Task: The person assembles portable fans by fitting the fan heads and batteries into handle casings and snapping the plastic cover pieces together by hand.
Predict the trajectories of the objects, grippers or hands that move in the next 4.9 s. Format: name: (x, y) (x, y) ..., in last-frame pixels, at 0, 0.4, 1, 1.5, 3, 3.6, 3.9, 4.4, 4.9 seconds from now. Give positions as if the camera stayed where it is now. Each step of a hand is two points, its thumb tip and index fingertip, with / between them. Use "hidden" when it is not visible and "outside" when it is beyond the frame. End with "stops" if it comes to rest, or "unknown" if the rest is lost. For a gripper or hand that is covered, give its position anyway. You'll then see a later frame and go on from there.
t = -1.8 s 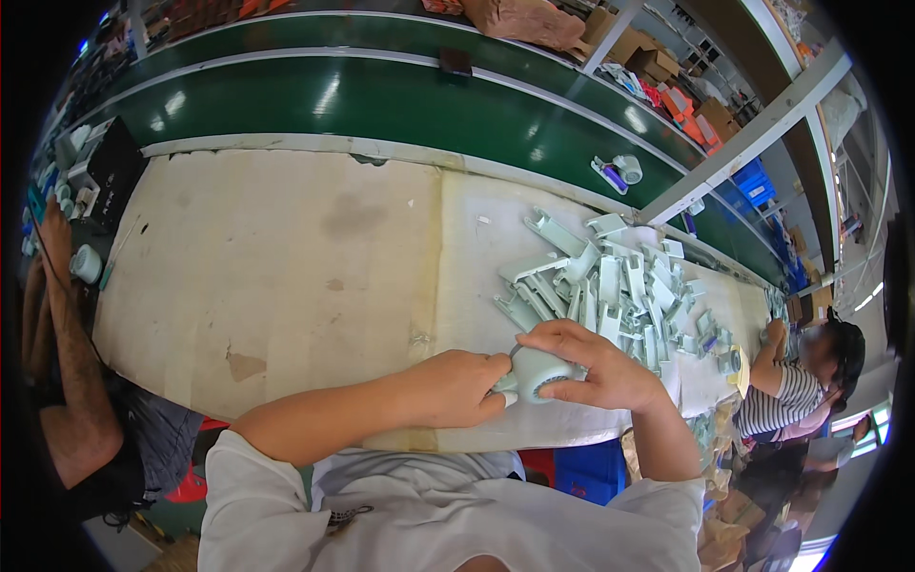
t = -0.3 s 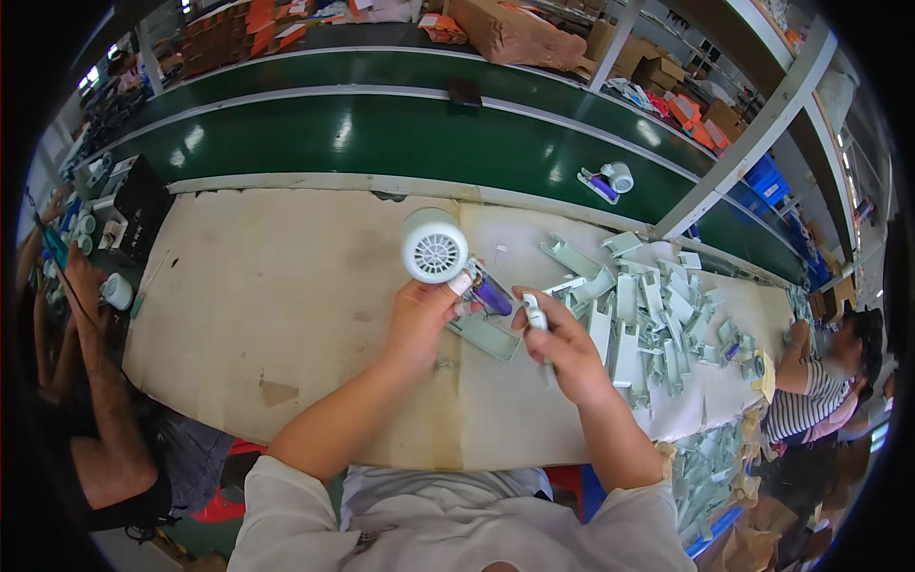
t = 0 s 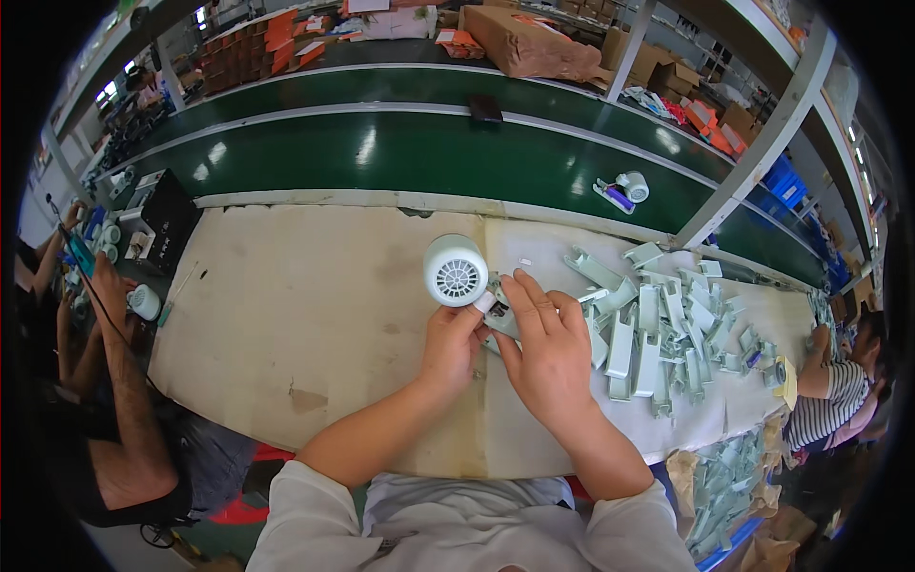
mint green handheld fan: (475, 290) (450, 280) (450, 275) (473, 283) (271, 254) (260, 262) (260, 262) (260, 262) hidden
mint green handheld fan: (622, 192) (622, 192) (622, 192) (622, 192) (622, 192) (553, 134) (523, 197) (509, 338) (510, 333)
mint green handle cover: (512, 320) (497, 311) (489, 314) (503, 321) hidden (249, 288) (249, 288) hidden hidden
left hand: (483, 298)/(488, 285) (467, 287)/(468, 263) (456, 279)/(466, 262) (473, 285)/(482, 274) (269, 276)/(257, 255) (339, 286)/(342, 264) (416, 247)/(443, 243) (516, 324)/(535, 314) (531, 358)/(531, 344)
right hand: (507, 338)/(513, 282) (499, 331)/(522, 284) (496, 342)/(509, 346) (514, 334)/(525, 347) (578, 217)/(580, 199) (577, 195)/(580, 166) (581, 251)/(572, 200) (605, 336)/(590, 298) (603, 328)/(579, 315)

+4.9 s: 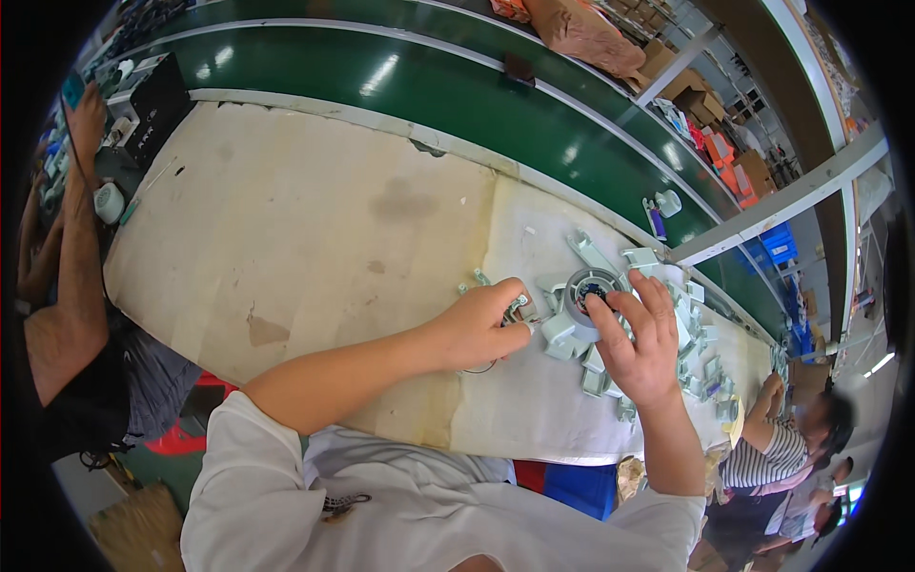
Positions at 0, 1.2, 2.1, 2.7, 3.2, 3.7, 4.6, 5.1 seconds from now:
mint green handheld fan: (546, 307) (481, 211) (485, 232) (472, 225) (475, 218) (247, 155) (217, 186) (217, 186)
mint green handheld fan: (661, 212) (661, 212) (661, 212) (661, 212) (661, 212) (616, 173) (545, 255) (516, 300)
mint green handle cover: hidden hidden (508, 277) (503, 267) (488, 280) (370, 250) (205, 212) (205, 212)
left hand: (525, 334)/(526, 319) (463, 201)/(486, 202) (472, 230)/(483, 222) (474, 233)/(476, 212) (470, 223)/(481, 208) (232, 180)/(228, 148) (512, 220)/(524, 236) (495, 249)/(525, 264)
right hand: (604, 321)/(590, 302) (502, 330)/(509, 284) (500, 296)/(528, 236) (504, 283)/(526, 253) (487, 315)/(505, 316) (598, 202)/(608, 195) (519, 284)/(555, 223) (517, 334)/(534, 258)

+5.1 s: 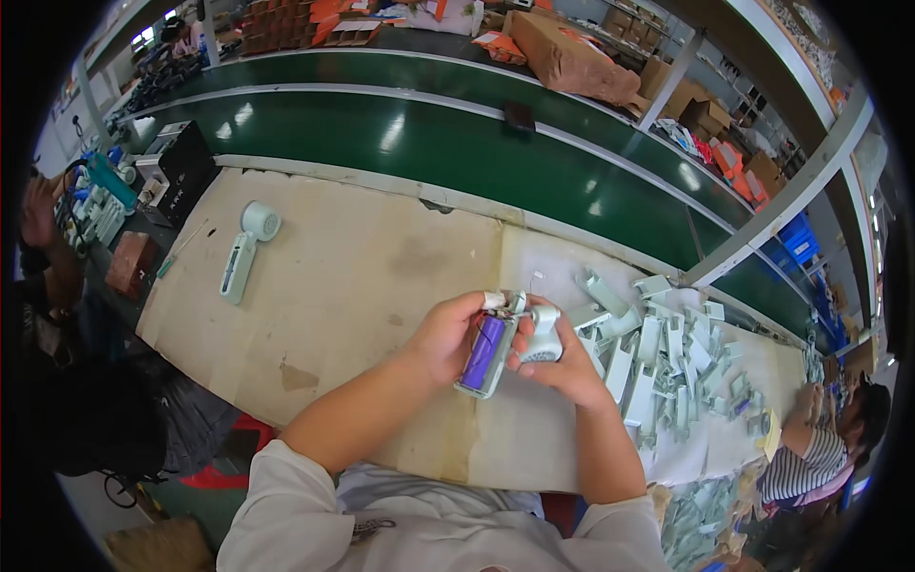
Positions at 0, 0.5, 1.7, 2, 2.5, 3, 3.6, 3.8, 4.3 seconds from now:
mint green handheld fan: (512, 339) (522, 332) (512, 302) (505, 295) (496, 295) (489, 292) (495, 285) (435, 266) (268, 260)
mint green handle cover: hidden (574, 360) (574, 360) (585, 346) (533, 325) (527, 328) (507, 331) (411, 317) (252, 287)
left hand: (494, 294)/(524, 304) (509, 337)/(510, 329) (509, 302)/(521, 299) (505, 294)/(514, 290) (497, 301)/(507, 285) (495, 308)/(497, 280) (501, 292)/(503, 283) (430, 280)/(418, 263) (358, 299)/(355, 269)
right hand: (524, 370)/(537, 298) (570, 328)/(580, 299) (564, 356)/(600, 319) (582, 369)/(605, 330) (530, 351)/(549, 298) (514, 348)/(542, 298) (499, 361)/(501, 366) (484, 376)/(486, 356) (487, 378)/(483, 361)

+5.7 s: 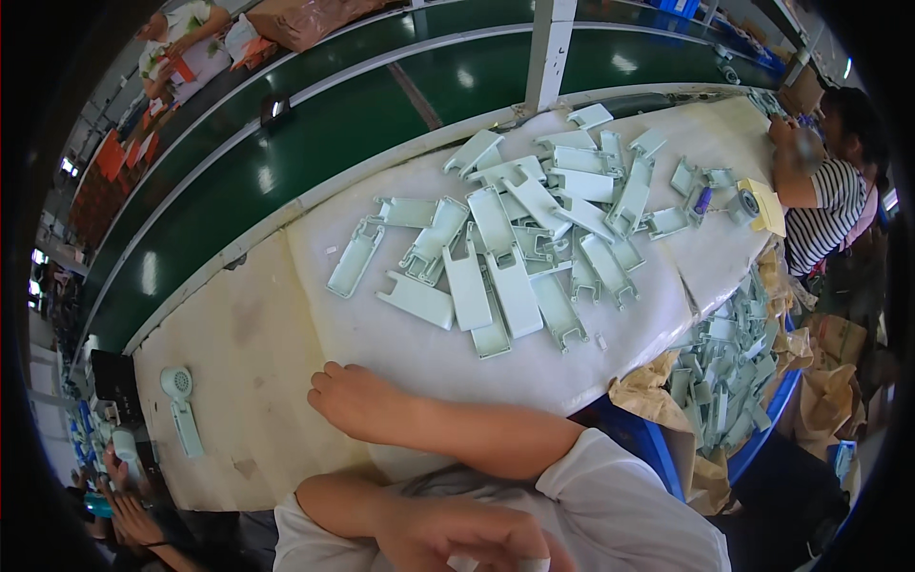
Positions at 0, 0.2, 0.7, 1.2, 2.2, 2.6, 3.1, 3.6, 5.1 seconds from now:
right hand: (339, 409)/(335, 404) (348, 411)/(341, 405) (356, 412)/(346, 392) (356, 408)/(343, 386) (359, 408)/(340, 384) (365, 407)/(342, 385) (368, 405)/(345, 382) (373, 403)/(343, 383) (362, 407)/(340, 384)

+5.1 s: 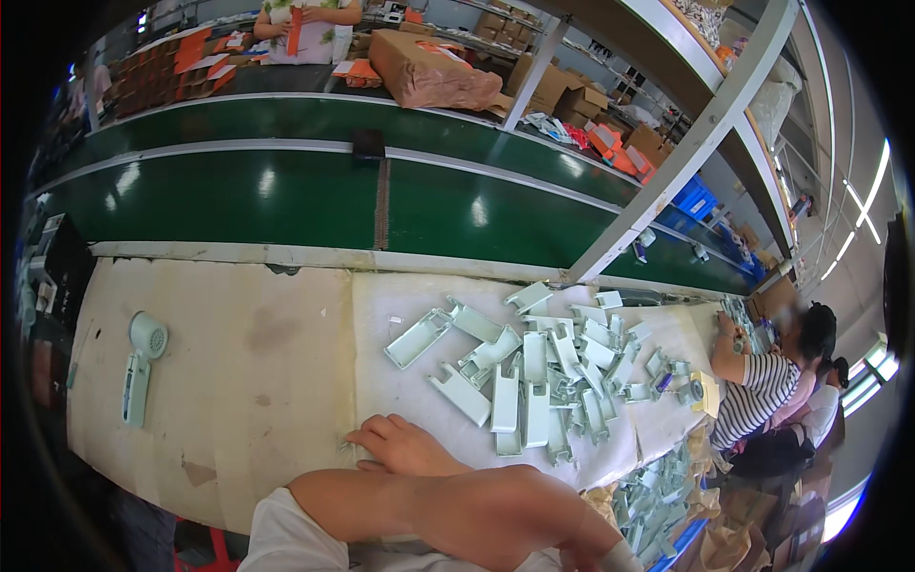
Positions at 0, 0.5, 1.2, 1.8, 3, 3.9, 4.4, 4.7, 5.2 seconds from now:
left hand: outside/(641, 571) outside/(645, 569) outside outside outside outside/(640, 566) outside outside/(634, 567) outside/(594, 569)

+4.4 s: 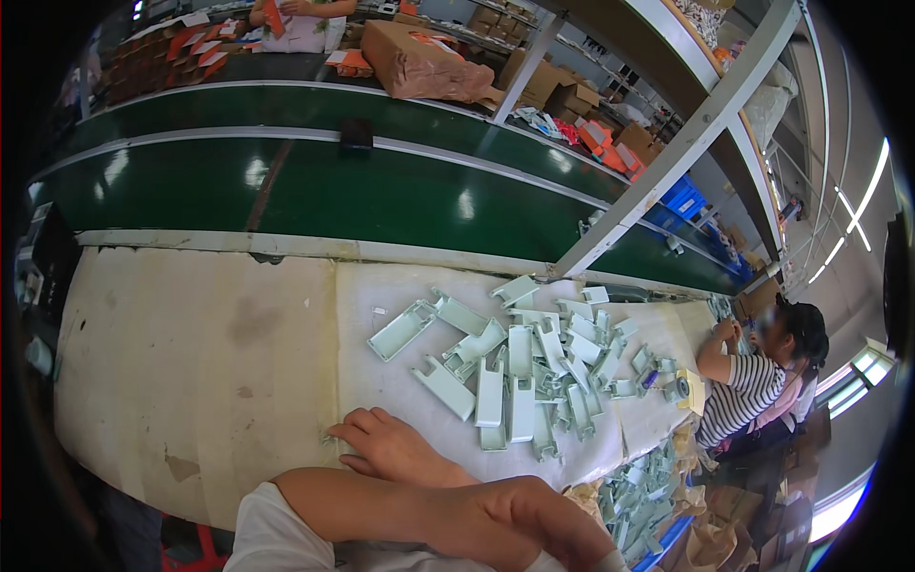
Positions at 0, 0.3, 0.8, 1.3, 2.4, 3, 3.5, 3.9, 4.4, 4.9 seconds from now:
left hand: outside outside/(618, 570) outside/(578, 570) outside outside outside outside stops

